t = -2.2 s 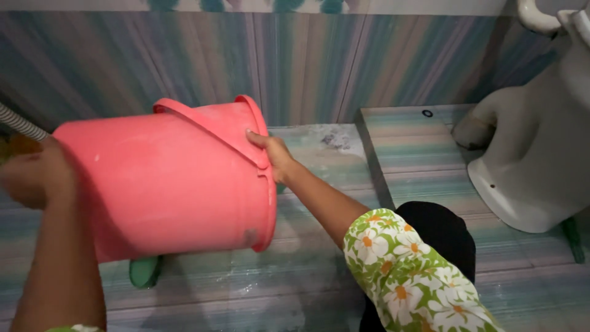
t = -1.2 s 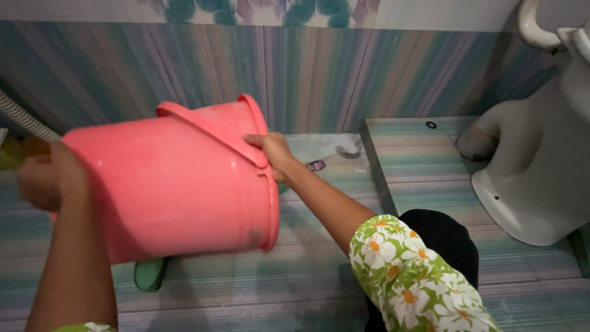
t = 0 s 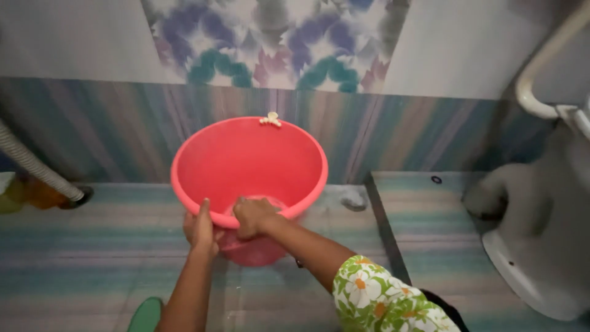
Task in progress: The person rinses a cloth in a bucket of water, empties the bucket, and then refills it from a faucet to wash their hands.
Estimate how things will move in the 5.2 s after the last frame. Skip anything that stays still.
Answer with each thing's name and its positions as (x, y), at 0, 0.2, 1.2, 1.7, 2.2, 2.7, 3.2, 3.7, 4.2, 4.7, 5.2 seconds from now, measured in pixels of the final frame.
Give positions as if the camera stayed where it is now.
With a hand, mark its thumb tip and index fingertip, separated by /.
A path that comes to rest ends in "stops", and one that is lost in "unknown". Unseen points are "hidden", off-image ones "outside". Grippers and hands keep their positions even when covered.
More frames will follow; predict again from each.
pink plastic bucket: (250, 187) (247, 192) (275, 181) (275, 181) (275, 181) (275, 181) (275, 181) (275, 181) (275, 181) (275, 181) (296, 187)
translucent green mug: (261, 207) (281, 207) (281, 207) (281, 207) (281, 207) (281, 207) (281, 207) (281, 207) (281, 207) (281, 207) hidden
left hand: (208, 201)/(201, 199) (206, 190)/(172, 191) outside outside outside outside outside outside outside (227, 150)/(235, 152) (260, 197)/(261, 198)
right hand: (243, 234)/(244, 219) (232, 197)/(237, 175) outside outside outside outside outside outside outside (248, 174)/(248, 177) (268, 213)/(273, 212)

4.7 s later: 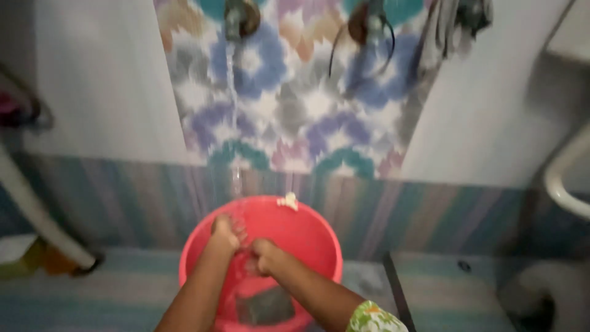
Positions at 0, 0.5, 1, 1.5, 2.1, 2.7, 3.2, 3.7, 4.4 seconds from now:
pink plastic bucket: (262, 267) (280, 270) (313, 275) (321, 310) (332, 315) (326, 314) stops
left hand: (228, 221)/(236, 223) (256, 276)/(257, 278) (278, 288)/(273, 293) (269, 294)/(267, 293) (272, 321)/(274, 303) (271, 304)/(267, 304) (272, 296)/(266, 302) (276, 290)/(269, 303) (286, 295)/(279, 298)
right hand: (247, 249)/(246, 252) (260, 298)/(267, 297) (279, 300)/(285, 305) (275, 304)/(280, 302) (275, 328)/(279, 309) (271, 329)/(280, 305) (270, 320)/(278, 298) (269, 323)/(279, 296) (267, 328)/(274, 298)

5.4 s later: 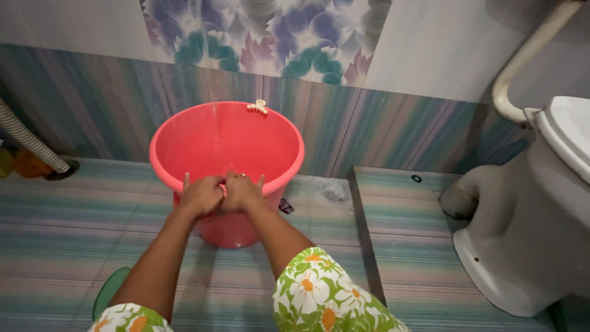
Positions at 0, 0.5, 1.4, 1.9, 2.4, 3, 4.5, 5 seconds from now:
left hand: (221, 187)/(224, 181) (227, 199)/(226, 192) (224, 196)/(221, 197) (223, 194)/(219, 196) (223, 196)/(221, 196) (223, 194)/(220, 192) stops
right hand: (216, 214)/(230, 173) (221, 213)/(229, 191) (219, 211)/(228, 186) (217, 211)/(228, 186) (220, 211)/(229, 186) (218, 212)/(228, 182) (218, 210)/(225, 189) (218, 211)/(225, 192)

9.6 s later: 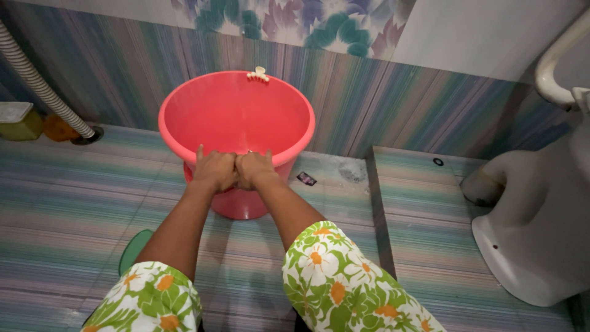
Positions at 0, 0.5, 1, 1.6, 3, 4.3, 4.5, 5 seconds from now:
left hand: (237, 168)/(234, 166) (237, 168)/(234, 167) (238, 171)/(233, 166) (237, 169)/(233, 166) (239, 170)/(234, 165) (241, 164)/(235, 153) (232, 148)/(231, 146) (210, 121)/(212, 123)
right hand: (236, 185)/(241, 167) (237, 185)/(241, 167) (235, 184)/(241, 167) (237, 185)/(240, 169) (238, 184)/(242, 169) (242, 171)/(243, 152) (234, 165)/(238, 148) (207, 140)/(206, 134)

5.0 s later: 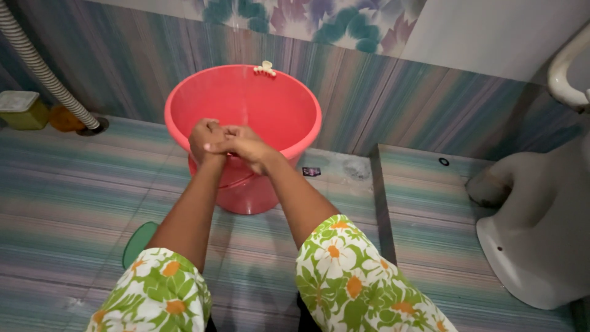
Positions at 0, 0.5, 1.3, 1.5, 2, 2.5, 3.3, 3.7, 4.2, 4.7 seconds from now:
left hand: (213, 120)/(215, 123) (217, 121)/(217, 129) (211, 119)/(208, 125) (216, 120)/(212, 128) (225, 118)/(221, 127) (218, 118)/(215, 125) (228, 124)/(225, 129) (238, 126)/(235, 131) (243, 117)/(249, 128) (252, 121)/(257, 124)
right hand: (211, 141)/(209, 135) (216, 119)/(219, 136) (205, 138)/(215, 116) (210, 126)/(212, 117) (228, 116)/(226, 124) (218, 136)/(213, 117) (233, 119)/(224, 126) (243, 122)/(235, 128) (251, 118)/(238, 125) (247, 126)/(239, 126)

